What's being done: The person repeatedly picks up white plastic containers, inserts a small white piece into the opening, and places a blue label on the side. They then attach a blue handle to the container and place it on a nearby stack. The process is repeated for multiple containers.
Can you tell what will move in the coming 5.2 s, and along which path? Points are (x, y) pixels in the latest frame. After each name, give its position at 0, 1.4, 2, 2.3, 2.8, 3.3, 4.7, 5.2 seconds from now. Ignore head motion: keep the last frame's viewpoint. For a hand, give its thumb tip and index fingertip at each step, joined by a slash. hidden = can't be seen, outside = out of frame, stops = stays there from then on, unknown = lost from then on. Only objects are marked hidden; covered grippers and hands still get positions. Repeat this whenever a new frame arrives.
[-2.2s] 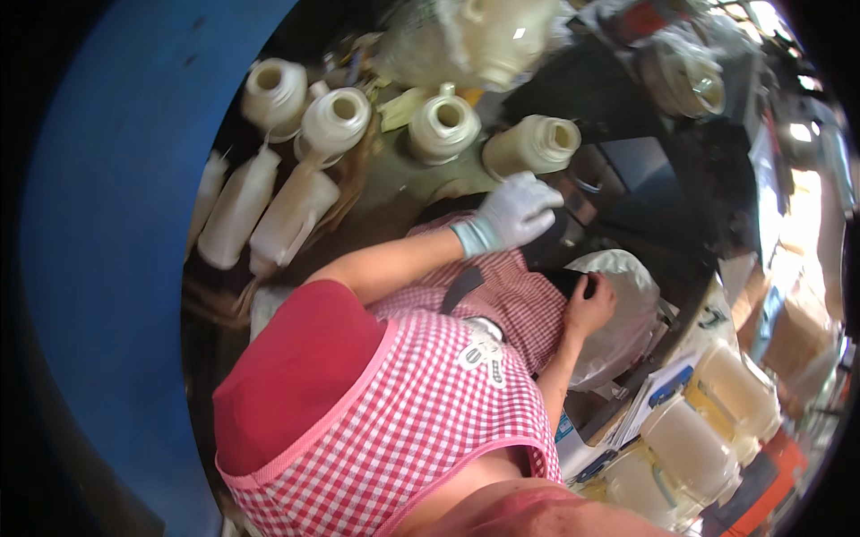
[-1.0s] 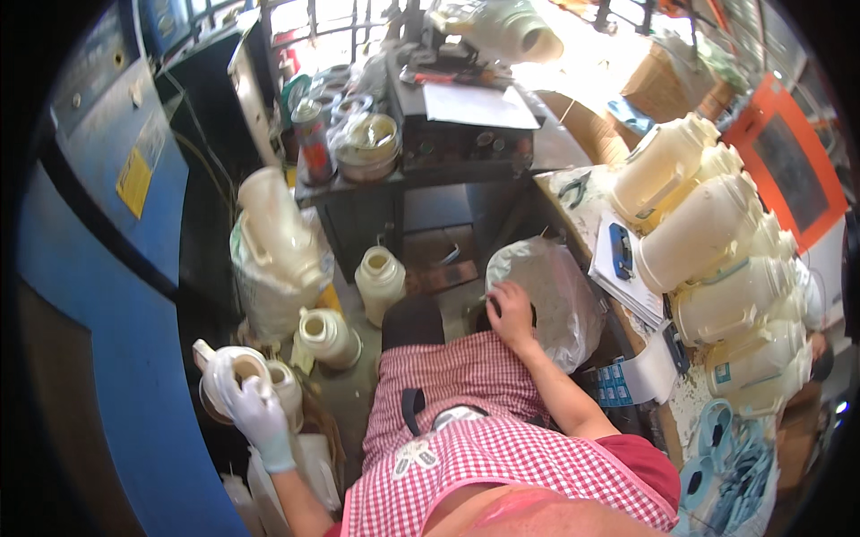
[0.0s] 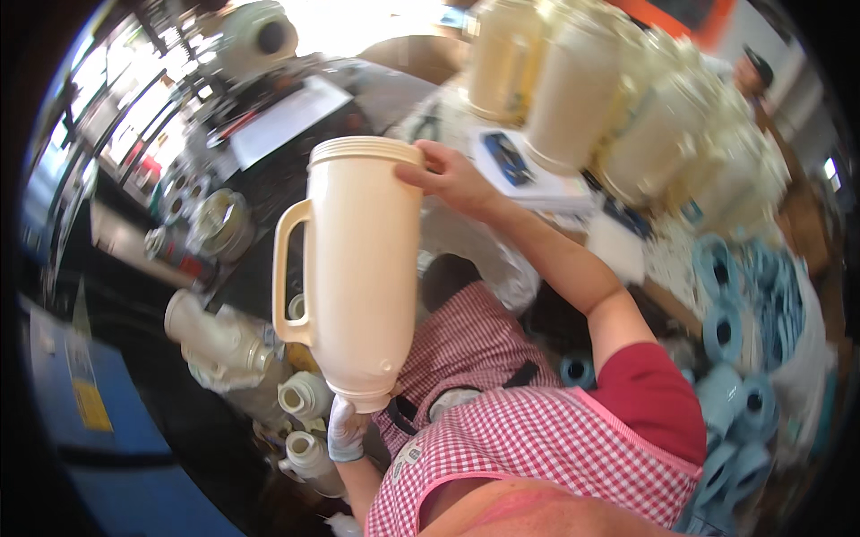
white plastic jug shell: (249, 40) (379, 71) (394, 147) (491, 282) (425, 298) (393, 270) (409, 313) (394, 310)
white plastic jug shell: (360, 268) (247, 312) (258, 306) (225, 240) (285, 31) (282, 60) (284, 46) (284, 46)
left hand: (347, 405)/(366, 362) (294, 412)/(313, 371) (299, 411)/(321, 371) (245, 345)/(279, 303) (286, 20)/(315, 24) (236, 20)/(302, 9) (417, 229)/(391, 232) (381, 278)/(367, 283)
right hand: (392, 170)/(397, 165) (509, 160)/(505, 162) (539, 239)/(539, 244) (548, 265)/(532, 222) (379, 245)/(368, 231) (349, 184)/(347, 146) (562, 234)/(561, 221) (708, 253)/(710, 258)

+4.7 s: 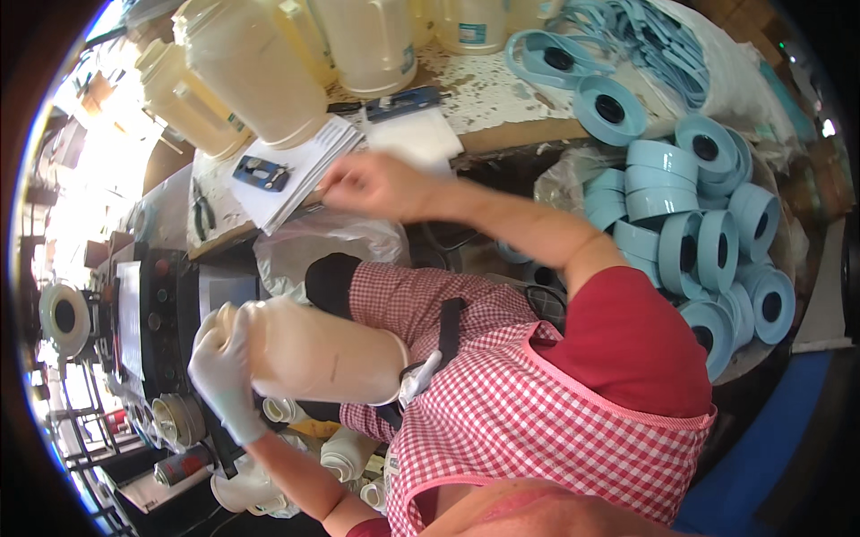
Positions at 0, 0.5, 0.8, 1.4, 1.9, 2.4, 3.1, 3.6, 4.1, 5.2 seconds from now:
white plastic jug shell: (316, 352) (288, 372) (289, 393) (305, 402) (311, 392) (336, 338) (270, 379) (380, 158) (495, 2) (487, 4)
white plastic jug shell: (249, 490) (249, 490) (249, 490) (249, 490) (249, 490) (249, 490) (249, 490) (249, 490) (249, 490) (253, 446)
blue plastic carry handle: hidden (532, 16) (432, 89) (230, 361) (224, 368) (249, 338) (254, 312) (389, 232) hidden hidden
left hand: (235, 314)/(230, 329) (248, 373)/(245, 386) (219, 415)/(219, 366) (257, 435)/(260, 411) (263, 425)/(255, 399) (283, 369)/(270, 354) (158, 390)/(169, 367) (293, 356)/(273, 297) (303, 437)/(291, 444) (281, 507)/(286, 496)
right hand: (338, 191)/(333, 178) (531, 52)/(539, 55) (252, 202)/(281, 234) (244, 316)/(283, 335) (258, 297)/(290, 320) (266, 279)/(292, 296) (219, 296)/(240, 309) (435, 85)/(422, 108) (510, 22)/(545, 6) (316, 448)/(261, 466)

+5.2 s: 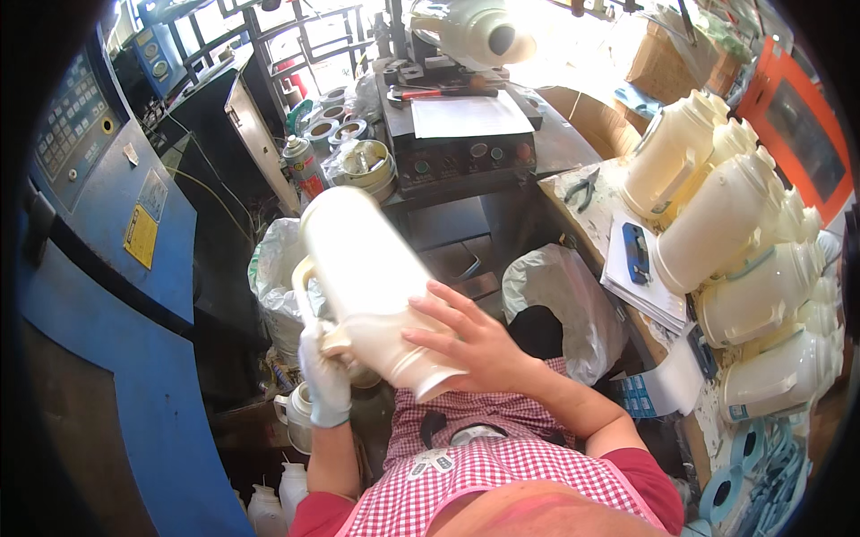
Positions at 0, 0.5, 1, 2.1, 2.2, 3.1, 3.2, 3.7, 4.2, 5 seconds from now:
white plastic jug shell: (470, 30) (470, 30) (535, 73) (485, 345) (485, 345) (486, 357) (475, 358) (469, 357) (489, 299) (439, 376)
white plastic jug shell: (379, 289) (619, 221) (674, 200) (459, 28) (459, 29) (477, 22) (478, 33) stops
blue plastic carry handle: hidden hidden hidden hidden hidden hidden hidden (782, 445) hidden (481, 262)
left hand: (307, 323)/(326, 331) (541, 150)/(533, 167) (562, 160)/(595, 114) (509, 190)/(500, 161) (502, 188)/(491, 160) (519, 269)/(486, 269) (509, 264)/(473, 260) (456, 243)/(446, 258) (427, 200)/(428, 182) (414, 377)/(407, 386)
right hand: (430, 380)/(411, 331) (632, 307)/(697, 272) (721, 262)/(747, 244) (468, 55)/(500, 15) (470, 57)/(501, 14) (464, 36)/(466, 17) (474, 108)/(501, 69) (767, 455)/(760, 463) (792, 464)/(795, 456) (587, 274)/(559, 303)

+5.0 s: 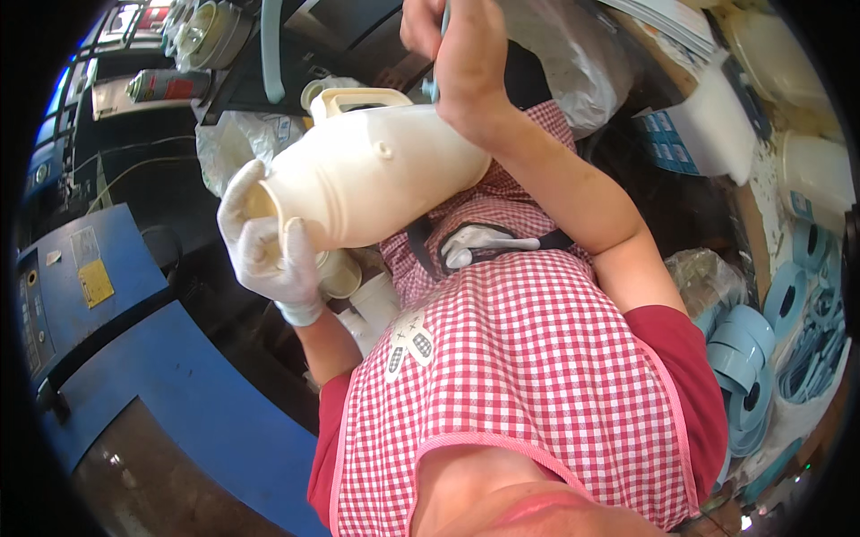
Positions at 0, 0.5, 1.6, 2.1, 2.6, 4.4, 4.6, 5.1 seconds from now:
white plastic jug shell: (370, 175) (382, 184) (461, 160) (469, 179) (419, 70) hidden hidden hidden
white plastic jug shell: (301, 258) (301, 258) (301, 258) (301, 258) hidden (192, 100) (167, 110) (131, 60)
blue plastic carry handle: (271, 40) (323, 74) (368, 68) (376, 73) (105, 356) hidden hidden hidden
left hand: (291, 213)/(293, 226) (339, 219)/(336, 232) (320, 109)/(350, 110) (336, 109)/(348, 128) (151, 183)/(163, 117) (263, 244)/(297, 168) (228, 215)/(263, 164) (171, 149)/(215, 91)
right hand: outside/(448, 18) (382, 33)/(382, 92) (463, 22)/(490, 66) (481, 34)/(500, 92) (577, 18)/(548, 24) unknown

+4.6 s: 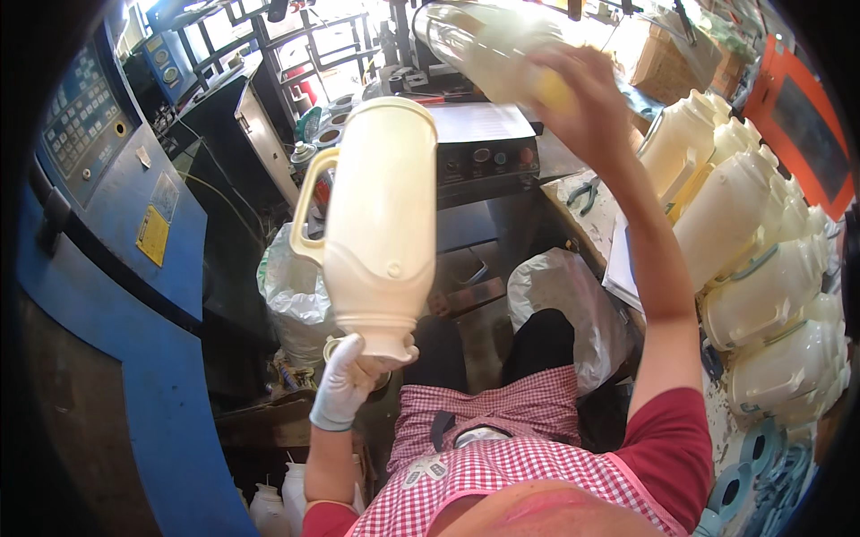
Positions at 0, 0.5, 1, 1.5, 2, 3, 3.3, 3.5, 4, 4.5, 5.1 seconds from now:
white plastic jug shell: (497, 51) (637, 217) (621, 232) (559, 364) (609, 246) hidden hidden hidden (468, 16) stops
white plastic jug shell: (380, 226) (438, 183) (437, 186) (484, 126) (417, 173) (278, 409) (289, 472) (291, 438) (308, 420) (253, 346) (253, 346)
left hand: (351, 334)/(389, 319) (373, 259)/(412, 248) (366, 254)/(408, 246) (403, 173)/(450, 176) (354, 262)/(391, 244) (299, 464)/(324, 441) (308, 502)/(328, 484) (313, 461)/(328, 450) (323, 409)/(326, 407) (378, 197)/(383, 193) (279, 27)/(281, 39)
right hand: (542, 94)/(536, 61) (673, 348)/(676, 358) (657, 354)/(661, 360) (607, 339)/(614, 319) (686, 255)/(698, 240) (499, 57)/(505, 47) (472, 202)/(471, 190) (478, 246)/(474, 238) (492, 305)/(492, 300) (486, 299)/(487, 308) (387, 48)/(378, 56)

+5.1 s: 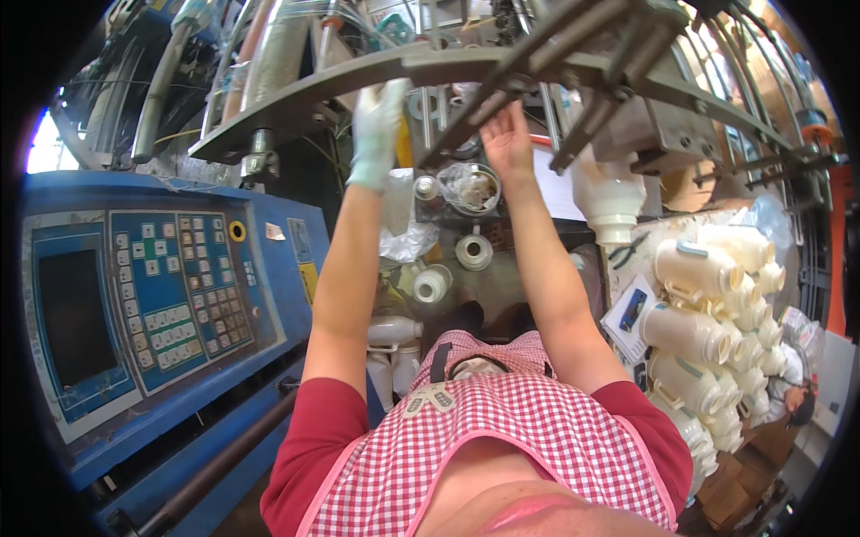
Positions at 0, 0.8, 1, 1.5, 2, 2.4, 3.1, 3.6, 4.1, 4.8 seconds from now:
left hand: (397, 78)/(395, 73) (411, 65)/(409, 66) (409, 68)/(405, 62) (291, 159)/(239, 152) (245, 144)/(245, 147) (192, 177)/(255, 143) (282, 169)/(241, 140) (294, 168)/(249, 144) (289, 174)/(245, 147) (285, 173)/(241, 146)
right hand: (518, 103)/(505, 97) (508, 79)/(507, 73) (518, 72)/(513, 67) (520, 73)/(509, 68) (499, 81)/(494, 75) (485, 78)/(483, 83) (555, 80)/(538, 73) (564, 72)/(550, 69) (561, 87)/(551, 82) (552, 83)/(547, 78)

